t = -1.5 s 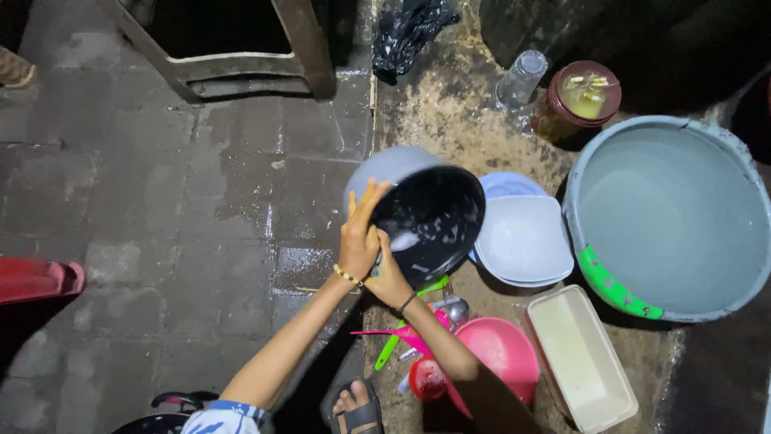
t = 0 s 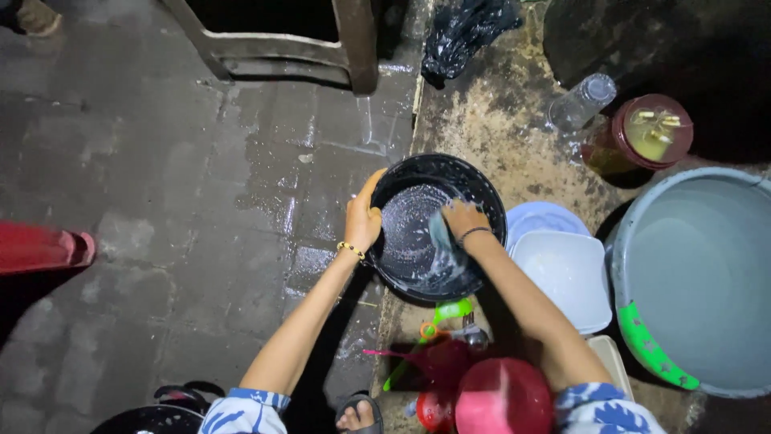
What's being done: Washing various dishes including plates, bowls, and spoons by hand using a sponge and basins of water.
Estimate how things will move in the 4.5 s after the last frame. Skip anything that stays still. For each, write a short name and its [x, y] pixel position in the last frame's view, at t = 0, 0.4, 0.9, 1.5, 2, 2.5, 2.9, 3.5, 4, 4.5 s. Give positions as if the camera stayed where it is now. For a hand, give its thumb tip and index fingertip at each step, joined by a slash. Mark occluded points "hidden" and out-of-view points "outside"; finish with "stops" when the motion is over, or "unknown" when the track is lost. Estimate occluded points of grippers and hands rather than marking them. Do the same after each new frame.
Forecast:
silver pot with black interior: [434, 227] [438, 230] [436, 228] [436, 216] [464, 231] [468, 212] [448, 190] [412, 203] [456, 182] [488, 152]
blue-green scouring sponge: [440, 231] [433, 219] [435, 255] [438, 255] [523, 176] [448, 231] [526, 249] [471, 235] [483, 301] [623, 417]
left hand: [373, 214]/[385, 174] [377, 215]/[390, 174] [371, 215]/[386, 176] [442, 301]/[435, 284] [451, 230]/[447, 218] [422, 212]/[424, 212] [349, 198]/[365, 185] [352, 193]/[367, 186] [434, 183]/[431, 174] [483, 200]/[498, 198]
right hand: [446, 220]/[446, 221] [445, 230]/[436, 224] [441, 245]/[450, 246] [444, 244]/[447, 235] [508, 190]/[522, 167] [449, 246]/[451, 214] [518, 241]/[542, 222] [473, 225]/[485, 203] [487, 305]/[488, 284] [612, 403]/[629, 408]

